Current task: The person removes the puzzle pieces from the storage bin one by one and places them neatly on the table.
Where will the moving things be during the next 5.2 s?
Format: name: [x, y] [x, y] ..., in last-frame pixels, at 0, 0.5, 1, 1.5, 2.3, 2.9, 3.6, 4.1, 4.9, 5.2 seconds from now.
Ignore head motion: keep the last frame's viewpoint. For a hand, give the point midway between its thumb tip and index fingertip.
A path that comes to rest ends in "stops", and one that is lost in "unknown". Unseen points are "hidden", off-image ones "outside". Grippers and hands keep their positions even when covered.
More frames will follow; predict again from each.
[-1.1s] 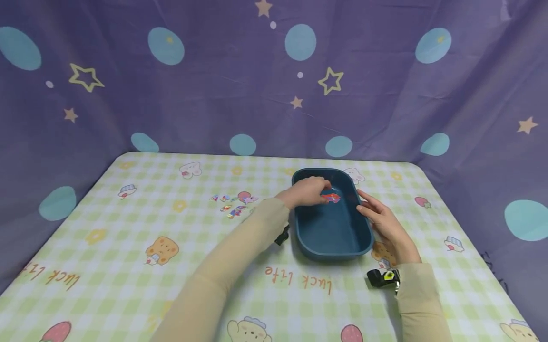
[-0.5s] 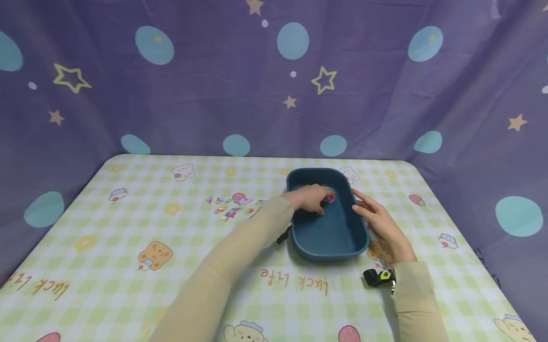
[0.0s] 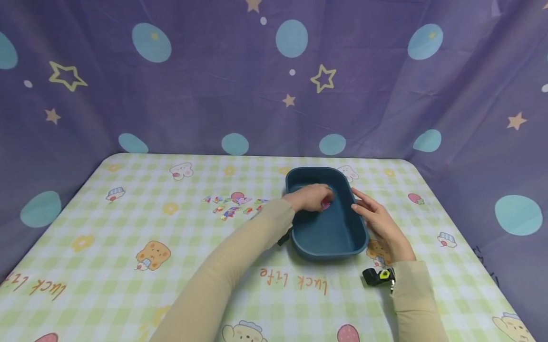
red puzzle piece: [326, 203] [326, 206] [328, 201] [327, 196] [303, 190] [270, 192] [239, 190] [218, 194] [204, 202] [202, 204]
left hand: [322, 205] [318, 205] [322, 207] [324, 200] [301, 194] [270, 193] [237, 191] [214, 193] [199, 201] [196, 203]

